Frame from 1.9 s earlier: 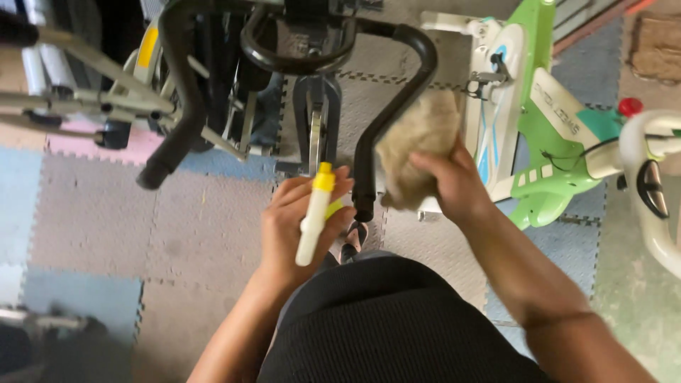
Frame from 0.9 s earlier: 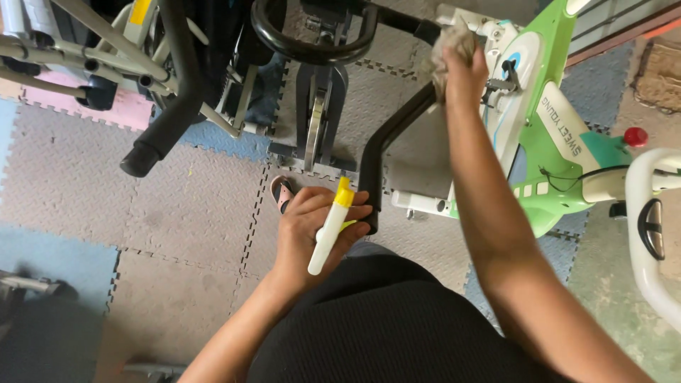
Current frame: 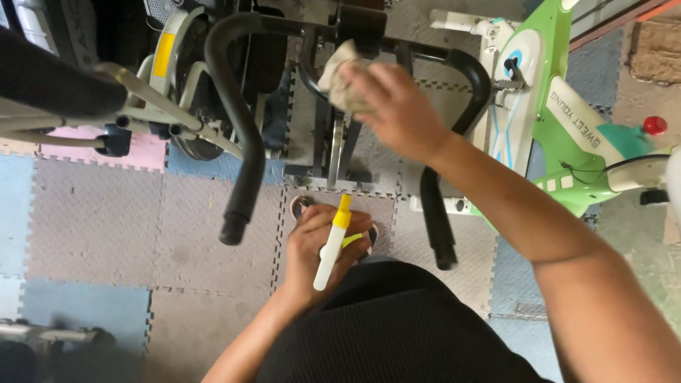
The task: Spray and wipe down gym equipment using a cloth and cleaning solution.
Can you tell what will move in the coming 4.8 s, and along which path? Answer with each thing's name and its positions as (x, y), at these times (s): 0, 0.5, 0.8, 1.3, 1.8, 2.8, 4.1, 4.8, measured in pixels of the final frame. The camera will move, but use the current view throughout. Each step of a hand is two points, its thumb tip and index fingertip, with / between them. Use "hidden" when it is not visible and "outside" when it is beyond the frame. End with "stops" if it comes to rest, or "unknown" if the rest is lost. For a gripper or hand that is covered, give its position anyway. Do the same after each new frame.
yellow spray bottle with white trigger head: (335, 245) (310, 246) (300, 244) (288, 234) (292, 232) (312, 231) (287, 250) (268, 231)
beige cleaning cloth: (343, 79) (354, 117) (332, 88) (314, 66) (353, 88) (404, 104) outside (387, 22)
left hand: (369, 245)/(366, 227) (337, 249)/(336, 232) (326, 246)/(324, 232) (313, 237)/(310, 219) (316, 227)/(307, 209) (335, 227)/(333, 209) (309, 242)/(307, 231) (291, 224)/(292, 211)
right hand: (351, 113)/(344, 70) (318, 106)/(314, 66) (341, 92)/(319, 39) (302, 93)/(299, 62) (355, 104)/(355, 86) (401, 99)/(399, 77) outside (380, 1)/(399, 1)

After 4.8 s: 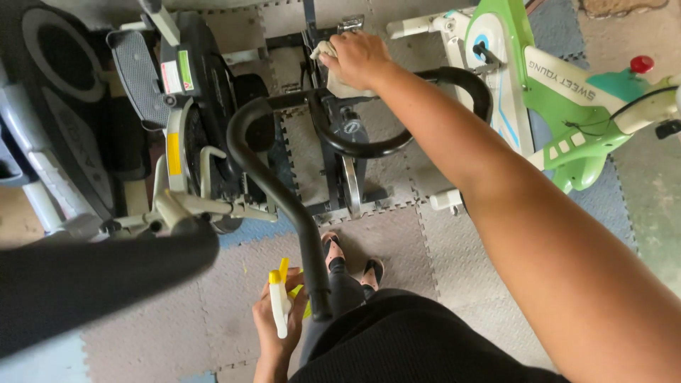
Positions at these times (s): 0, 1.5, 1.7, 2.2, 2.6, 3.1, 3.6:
yellow spray bottle with white trigger head: (285, 302) (360, 151) (363, 157) (350, 148) (359, 169) (409, 252) (386, 196)
beige cleaning cloth: (334, 70) (324, 48) (320, 52) (352, 85) (407, 129) (428, 214) (400, 182)
left hand: (304, 288)/(302, 275) (389, 147)/(382, 124) (392, 158)/(387, 133) (380, 148)/(376, 123) (398, 173)/(391, 148) (439, 246)/(425, 223) (407, 190)/(395, 178)
right hand: (322, 56)/(339, 49) (334, 69)/(328, 44) (333, 60)/(324, 43) (378, 83)/(353, 75) (422, 144)/(405, 107) (438, 238)/(438, 202) (406, 197)/(405, 166)

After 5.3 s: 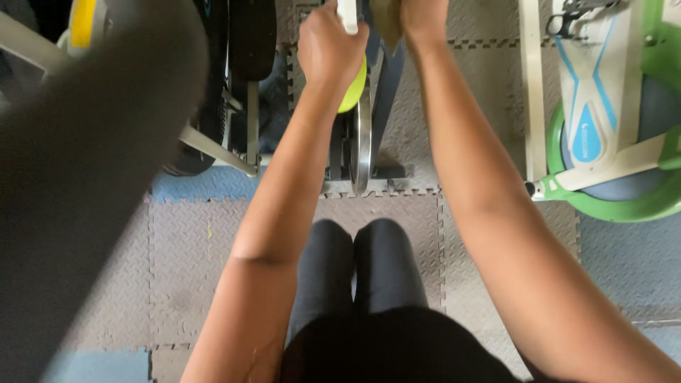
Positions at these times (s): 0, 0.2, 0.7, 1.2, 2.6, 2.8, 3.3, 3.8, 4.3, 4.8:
yellow spray bottle with white trigger head: (350, 53) (343, 63) (331, 67) (329, 31) (318, 64) (314, 69) (316, 76) (310, 115) (291, 119) (292, 118)
beige cleaning cloth: (387, 21) (367, 13) hidden hidden (361, 81) (357, 88) (364, 55) (324, 59) (286, 63) (305, 115)
left hand: (357, 23)/(344, 15) (355, 46)/(345, 35) (337, 47)/(329, 46) (339, 58)/(323, 44) (341, 76)/(325, 51) (338, 80)/(321, 50) (330, 94)/(315, 86) (317, 108)/(314, 85) (301, 117)/(293, 89) (297, 118)/(289, 92)
right hand: outside (372, 19)/outside (371, 9)/outside unknown

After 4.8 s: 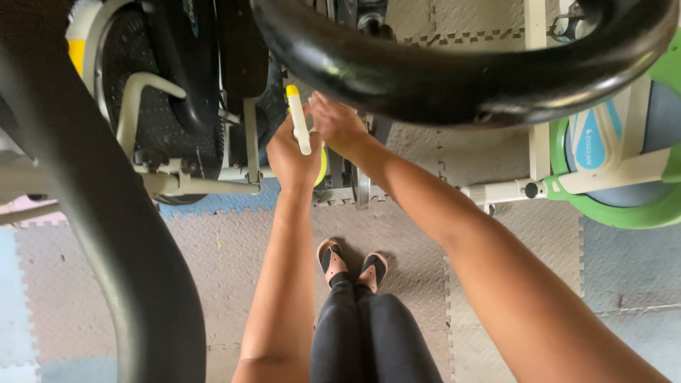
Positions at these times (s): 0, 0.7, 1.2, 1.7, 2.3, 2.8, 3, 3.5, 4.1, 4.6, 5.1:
yellow spray bottle with white trigger head: (304, 133) (307, 161) (318, 160) (336, 177) (317, 143) (323, 142) (327, 130) (316, 118) (305, 140) (306, 126) (307, 111)
beige cleaning cloth: (313, 124) (337, 180) hidden hidden (382, 103) (372, 65) (380, 86) (373, 62) (345, 85) (321, 78) (355, 72)
left hand: (310, 133)/(299, 106) (316, 136)/(309, 129) (329, 136)/(320, 137) (343, 139)/(328, 122) (326, 142)/(324, 114) (332, 141)/(327, 111) (334, 136)/(332, 108) (325, 136)/(321, 108) (310, 138)/(309, 120) (315, 132)/(313, 109) (315, 131)/(308, 104)
right hand: (319, 119)/(312, 103) (346, 177)/(337, 166) (333, 136)/(342, 117) (346, 135)/(349, 123) (367, 120)/(391, 96) (374, 82)/(370, 55) (387, 93)/(382, 84) (358, 88)/(379, 67) (344, 124)/(343, 96) (331, 118)/(324, 91) (353, 103)/(365, 69)

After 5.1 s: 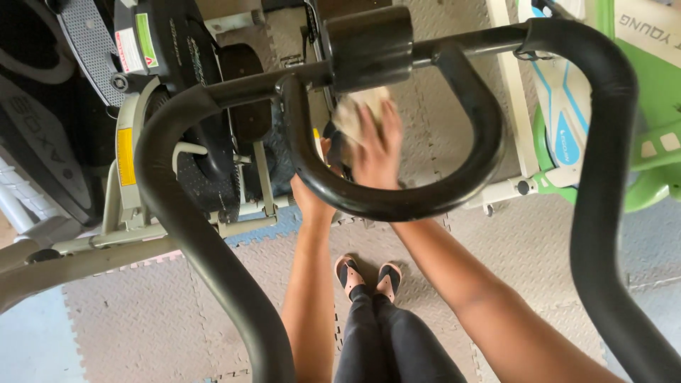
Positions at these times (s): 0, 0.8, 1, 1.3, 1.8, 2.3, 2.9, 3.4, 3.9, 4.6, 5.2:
yellow spray bottle with white trigger head: (319, 149) (334, 158) (334, 156) (334, 159) (352, 179) (370, 223) (483, 304) (679, 331) outside outside outside
beige cleaning cloth: (360, 113) (358, 102) (360, 105) (365, 109) (373, 117) (406, 185) (530, 262) outside outside outside outside
left hand: (329, 166)/(319, 143) (342, 161)/(339, 131) (342, 161)/(341, 132) (342, 160)/(339, 133) (363, 173)/(356, 163) (381, 223)/(375, 209) (495, 314)/(495, 292) outside outside outside outside
right hand: (361, 139)/(369, 110) (372, 58)/(364, 57) (355, 68)/(350, 57) (356, 87)/(354, 91) (381, 153)/(381, 131) (410, 210)/(408, 187) (530, 308)/(542, 276) outside outside outside outside

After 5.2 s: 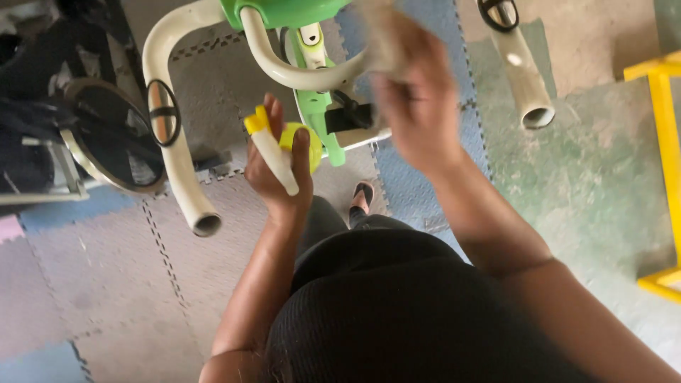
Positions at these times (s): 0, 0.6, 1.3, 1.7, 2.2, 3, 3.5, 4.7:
yellow spray bottle with white trigger head: (281, 151) (283, 112) (283, 111) (285, 113) (283, 109) (283, 102) (297, 143) (299, 154)
beige cleaning cloth: (381, 45) (352, 43) (325, 79) (364, 36) (374, 121) (359, 115) (399, 145) (364, 133)
left hand: (301, 129)/(272, 102) (306, 92)/(287, 76) (309, 90)/(289, 74) (315, 92)/(296, 77) (314, 89)/(294, 73) (308, 90)/(290, 72) (322, 122)/(307, 105) (325, 141)/(319, 124)
right hand: (380, 66)/(380, 36) (364, 44)/(351, 38) (324, 74)/(331, 61) (377, 40)/(373, 29) (378, 75)/(341, 81) (367, 89)/(333, 98) (412, 137)/(388, 134) (358, 147)/(362, 137)

